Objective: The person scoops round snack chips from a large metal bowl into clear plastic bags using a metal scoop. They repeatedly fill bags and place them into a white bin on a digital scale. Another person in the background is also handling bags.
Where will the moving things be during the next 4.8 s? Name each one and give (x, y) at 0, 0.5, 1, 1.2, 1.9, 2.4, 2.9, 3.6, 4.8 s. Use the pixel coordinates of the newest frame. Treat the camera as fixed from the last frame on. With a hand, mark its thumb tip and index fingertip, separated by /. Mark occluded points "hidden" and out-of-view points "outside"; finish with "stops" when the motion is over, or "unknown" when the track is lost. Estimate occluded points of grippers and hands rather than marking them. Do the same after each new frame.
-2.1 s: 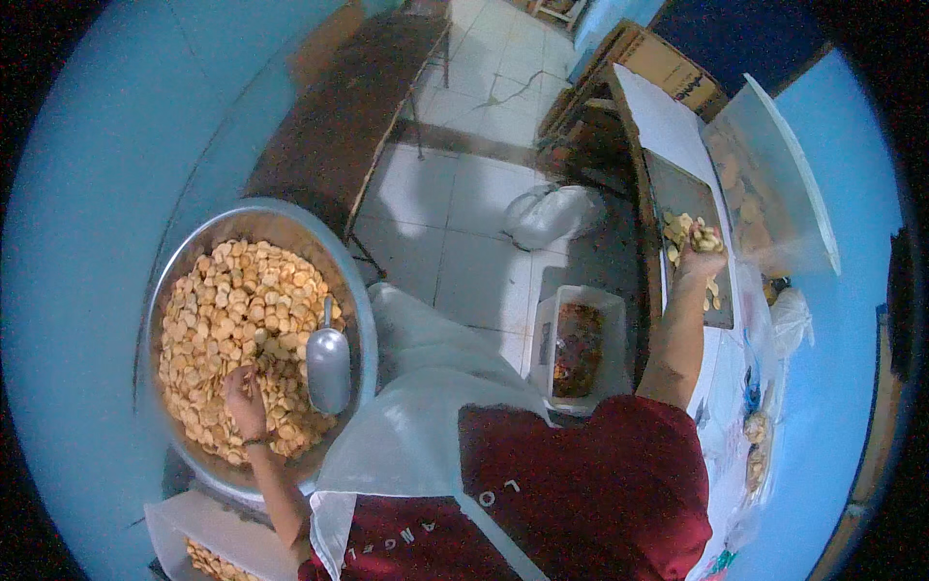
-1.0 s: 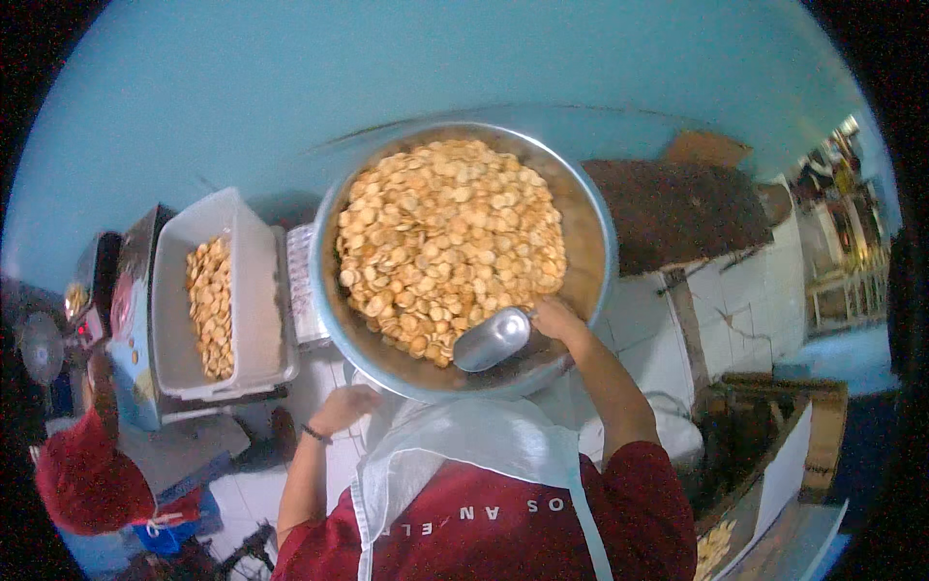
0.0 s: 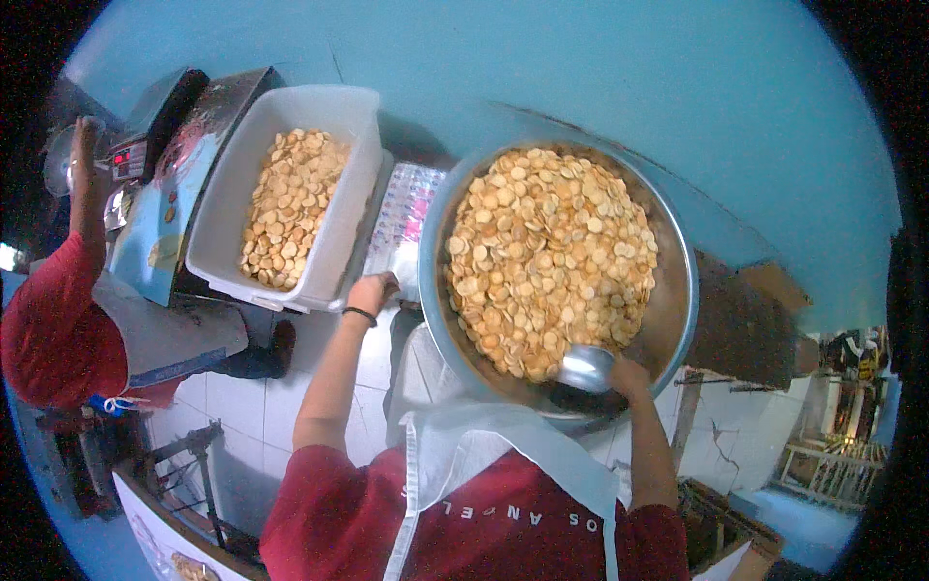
metal scoop: (586, 369) (554, 337) (610, 373) (568, 365) (557, 342) (610, 320) (679, 325) (526, 346) (635, 303)
clear plastic bag with pink label: hidden (401, 258) (377, 244) (378, 250) (435, 276) (481, 283) (571, 295) (470, 266) (505, 298)
left hand: (394, 290)/(391, 286) (397, 267)/(388, 266) (393, 264)/(385, 254) (396, 282)/(394, 264) (438, 275)/(460, 256) (535, 301)/(551, 261) (546, 290)/(573, 251) (411, 269)/(443, 196) (472, 294)/(494, 244)
right hand: (608, 370)/(616, 362) (569, 342)/(574, 319) (645, 369)/(653, 357) (596, 359)/(595, 362) (577, 338)/(579, 321) (643, 303)/(644, 293) (703, 323)/(706, 309) (549, 346)/(551, 336) (684, 275)/(683, 261)

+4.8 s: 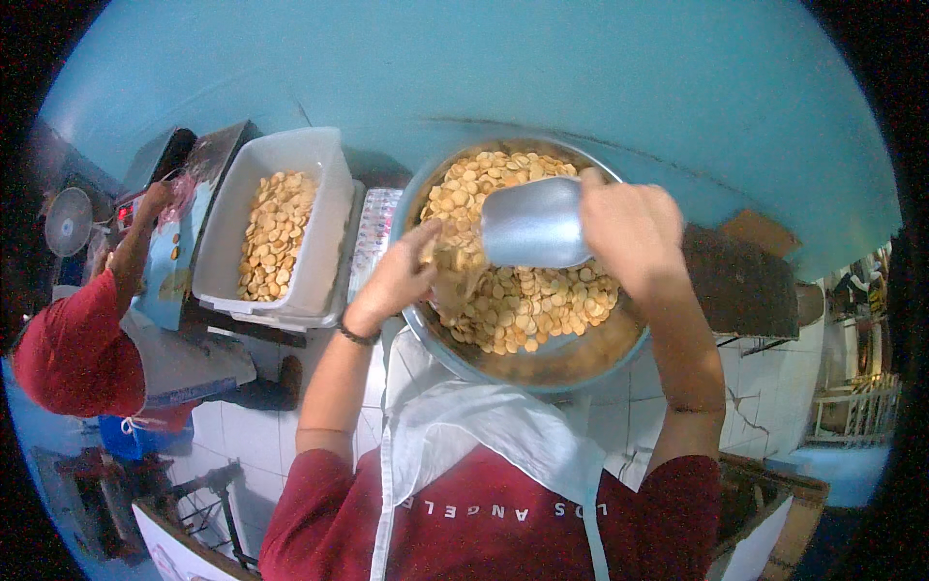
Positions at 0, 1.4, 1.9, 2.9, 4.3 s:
metal scoop: (537, 222) (510, 292) (545, 300) (553, 300) (495, 342)
clear plastic bag with pink label: (454, 267) (297, 175) (375, 188) (445, 264) (427, 264)
left hand: (424, 267)/(437, 224) (284, 132)/(286, 128) (361, 112)/(363, 112) (404, 237)/(415, 242) (409, 239)/(417, 226)
right hand: (600, 203)/(598, 194) (531, 312)/(537, 291) (575, 320)/(584, 290) (575, 324)/(581, 296) (523, 353)/(516, 331)

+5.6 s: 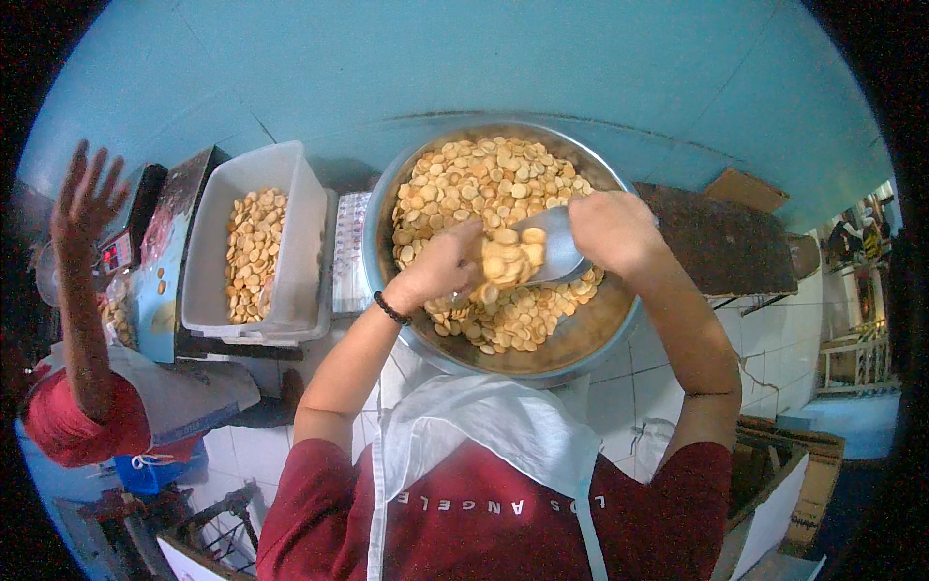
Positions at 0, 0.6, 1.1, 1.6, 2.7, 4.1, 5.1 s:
metal scoop: (540, 247) (578, 279) (562, 323) (491, 300) (484, 329) (530, 253) (469, 318)
clear plastic bag with pink label: (467, 283) (428, 227) (235, 222) (246, 253) (246, 253) hidden hidden
clear plastic bag with pink label: hidden hidden hidden (350, 258) (322, 271) (406, 271) (308, 253)
left hand: (470, 269)/(482, 224) (374, 217)/(385, 169) (236, 259)/(203, 239) (344, 307)/(345, 291) (308, 252)/(299, 247) (482, 273)/(493, 235) (271, 252)/(270, 196)
right hand: (587, 224)/(590, 226) (616, 265)/(620, 260) (590, 317)/(593, 313) (521, 304)/(523, 279) (505, 342)/(505, 311) (574, 231)/(576, 233) (497, 337)/(491, 304)

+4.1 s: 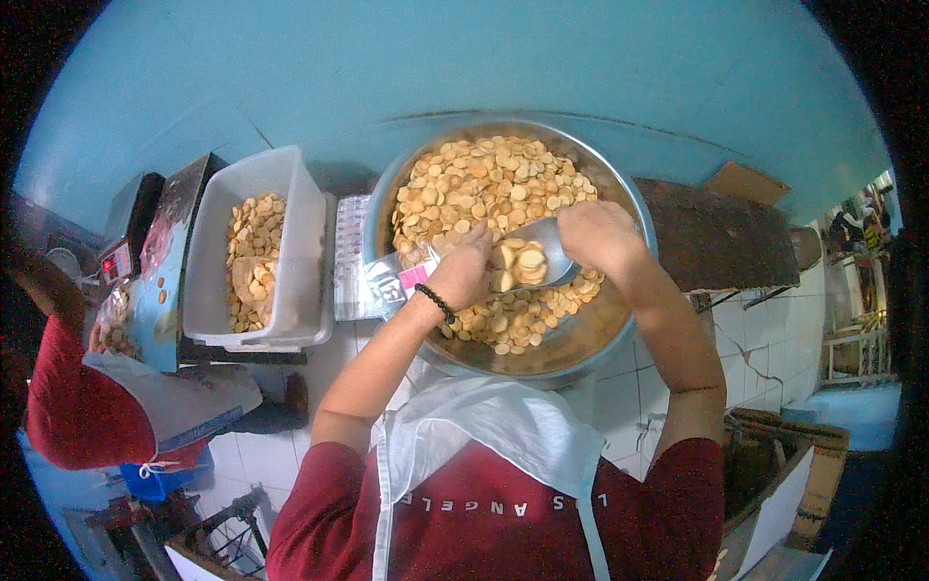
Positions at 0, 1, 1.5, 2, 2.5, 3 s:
metal scoop: (531, 256) (472, 320) (505, 305) (502, 245) (524, 205) (587, 314)
clear plastic bag with pink label: (406, 276) (307, 264) (373, 240) (425, 277) (399, 240) (258, 230)
left hand: (484, 276)/(493, 238) (270, 264)/(267, 207) (333, 258)/(343, 197) (410, 281)/(420, 232) (345, 225)/(344, 185) (264, 241)/(235, 230)
right hand: (575, 233)/(578, 235) (500, 338)/(494, 305) (537, 305)/(530, 289) (554, 220)/(553, 211) (590, 188)/(591, 179) (608, 292)/(610, 293)

